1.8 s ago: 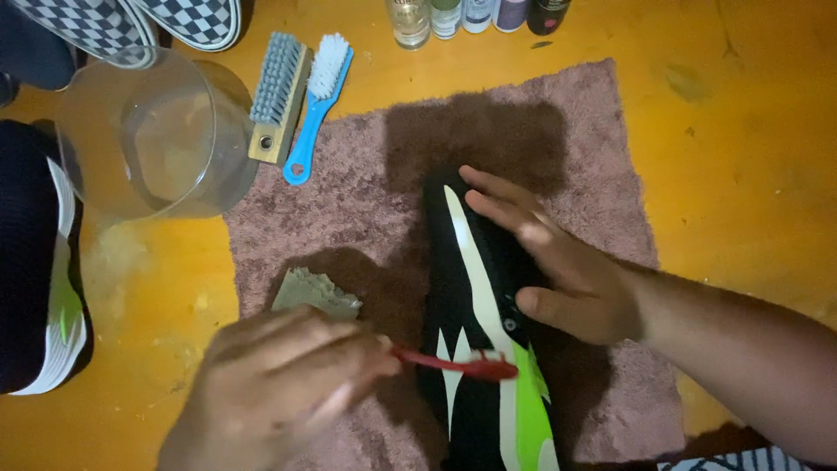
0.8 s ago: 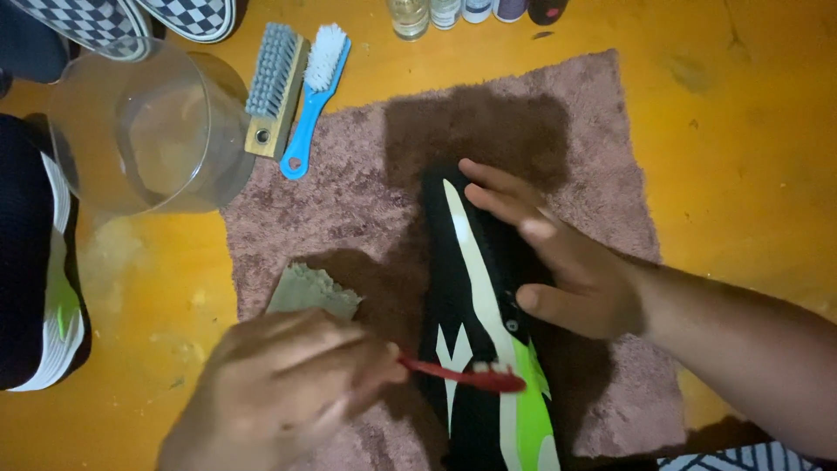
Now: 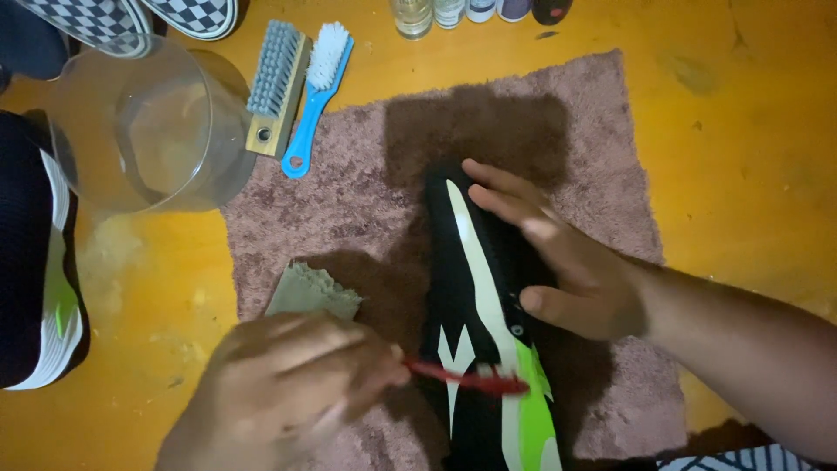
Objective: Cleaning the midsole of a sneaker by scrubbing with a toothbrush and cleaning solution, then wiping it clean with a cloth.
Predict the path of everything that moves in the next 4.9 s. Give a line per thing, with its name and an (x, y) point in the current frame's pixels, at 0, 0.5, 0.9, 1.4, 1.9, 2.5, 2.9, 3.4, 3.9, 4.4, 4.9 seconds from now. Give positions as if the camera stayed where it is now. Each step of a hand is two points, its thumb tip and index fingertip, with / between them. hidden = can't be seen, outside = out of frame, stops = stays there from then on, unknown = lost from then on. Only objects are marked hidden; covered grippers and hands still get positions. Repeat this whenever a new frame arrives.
red toothbrush: (435, 372) (443, 365) (451, 381) (439, 351) (449, 367) (446, 360) (424, 330) (438, 343) (407, 308) (423, 321) (397, 302)
left hand: (396, 379)/(394, 369) (412, 375)/(398, 365) (427, 385)/(409, 369) (412, 357)/(391, 346) (414, 382)/(411, 358) (414, 374)/(408, 354) (388, 346)/(384, 326) (410, 355)/(396, 338) (379, 325)/(366, 303) (389, 335)/(383, 320) (365, 318)/(358, 298)

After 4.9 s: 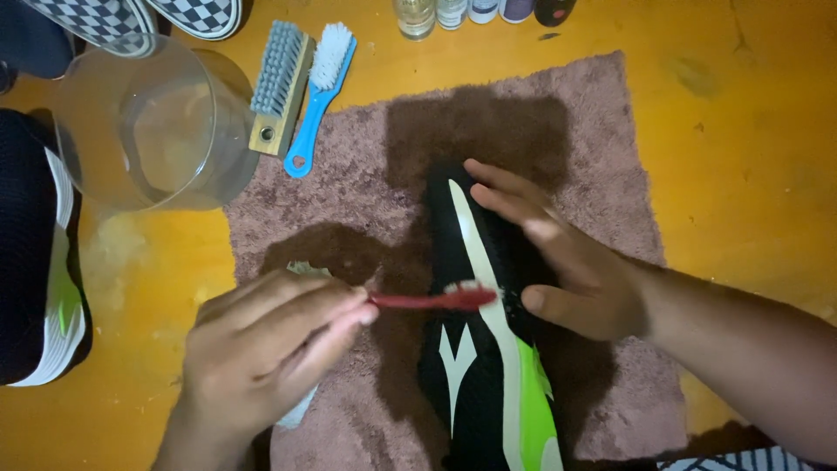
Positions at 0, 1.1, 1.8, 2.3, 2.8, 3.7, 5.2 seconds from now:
red toothbrush: (402, 302) (447, 375) (448, 379) (451, 364) (443, 355) (450, 383) (407, 323)
left hand: (369, 318)/(362, 298) (420, 379)/(409, 368) (417, 387)/(412, 369) (419, 380)/(410, 359) (415, 363)/(397, 348) (420, 394)/(416, 370) (373, 333)/(368, 315)

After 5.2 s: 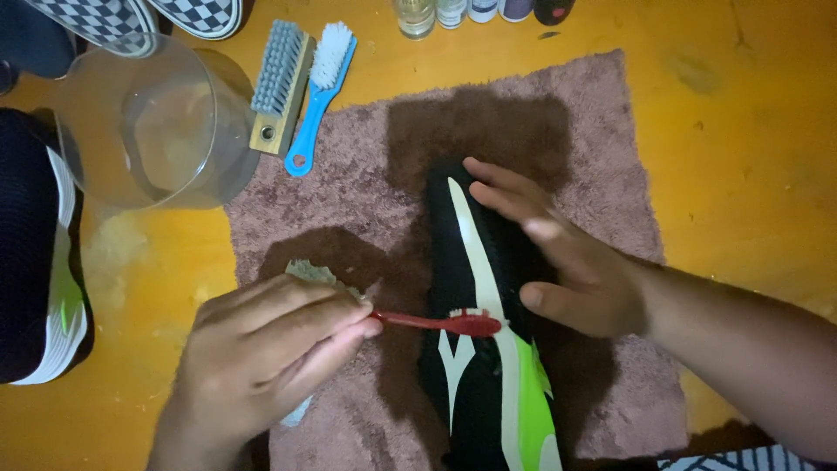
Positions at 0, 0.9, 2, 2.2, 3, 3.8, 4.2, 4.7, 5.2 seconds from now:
red toothbrush: (407, 321) (423, 317) (408, 285) (411, 297) (396, 291) (404, 303) (389, 278) (406, 318) (398, 291)
left hand: (374, 330)/(369, 312) (392, 320)/(387, 306) (373, 306)/(368, 284) (375, 320)/(371, 291) (360, 307)/(359, 290) (372, 319)/(372, 301) (364, 291)/(355, 276) (374, 326)/(373, 310) (365, 315)/(358, 290)

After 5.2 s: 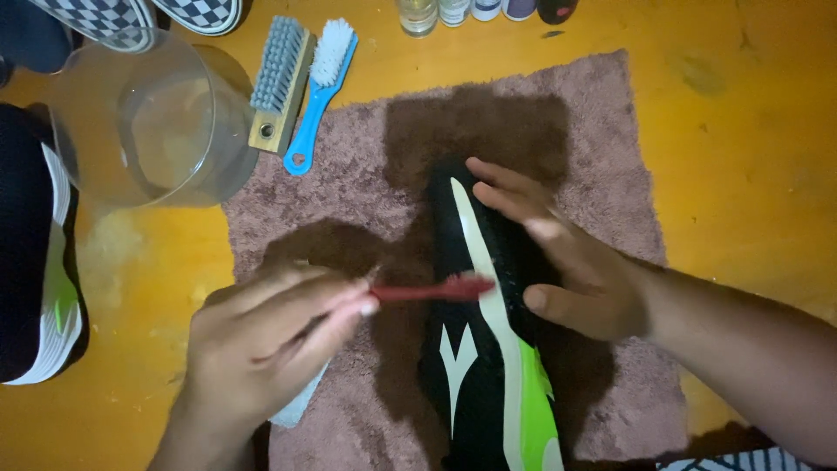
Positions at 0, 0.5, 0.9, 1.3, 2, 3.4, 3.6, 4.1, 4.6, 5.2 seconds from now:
red toothbrush: (400, 293) (411, 312) (406, 293) (412, 305) (448, 380) (447, 355) (445, 355) (391, 317) (323, 232) (320, 239)
black sneaker with white and lime sole: (492, 331) (490, 332) (491, 330) (492, 330) (493, 331) (492, 331) (492, 331) (492, 333) (485, 343) (489, 360)
left hand: (366, 317)/(359, 292) (376, 321)/(372, 302) (378, 305)/(372, 286) (376, 318)/(376, 297) (419, 389)/(410, 368) (420, 364)/(407, 349) (408, 367)/(405, 355) (358, 334)/(356, 313) (307, 239)/(309, 232) (290, 336)/(262, 299)

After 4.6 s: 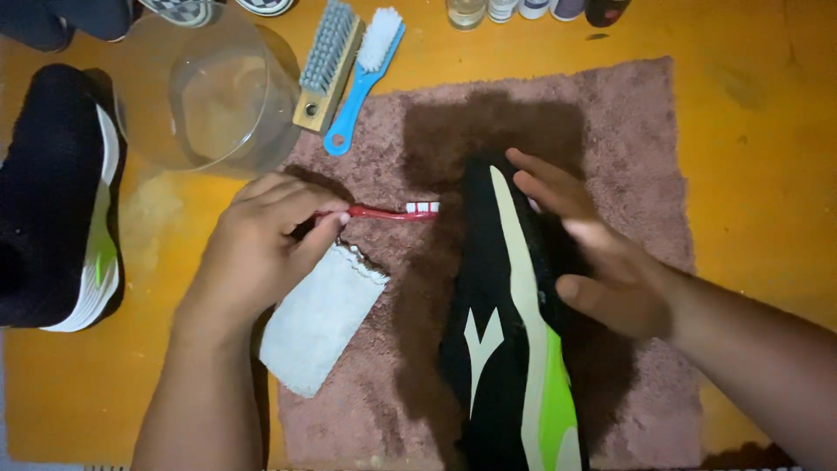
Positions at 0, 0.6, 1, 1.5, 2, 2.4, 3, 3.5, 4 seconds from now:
folded pale grey cloth: (324, 317) (324, 317) (334, 321) (337, 326) (392, 229) (540, 228) (536, 327) (529, 437) (527, 346)
black sneaker with white and lime sole: (514, 327) (517, 344) (523, 350) (532, 350) (526, 349) (520, 338) stops
left hand: (344, 216)/(345, 210) (319, 308)/(294, 271) (334, 317)/(304, 292) (341, 322)/(334, 298) (394, 249)/(390, 220) (483, 291)/(516, 197) (485, 342)/(555, 317) (501, 468)/(571, 451) (492, 371)/(548, 336)
right hand: (562, 278)/(518, 180) (566, 290)/(516, 185) (574, 294)/(520, 190) (574, 294)/(529, 190) (573, 296)/(525, 189) (562, 289)/(523, 193) (543, 307)/(515, 215) (561, 299)/(514, 220) (535, 293)/(515, 219)

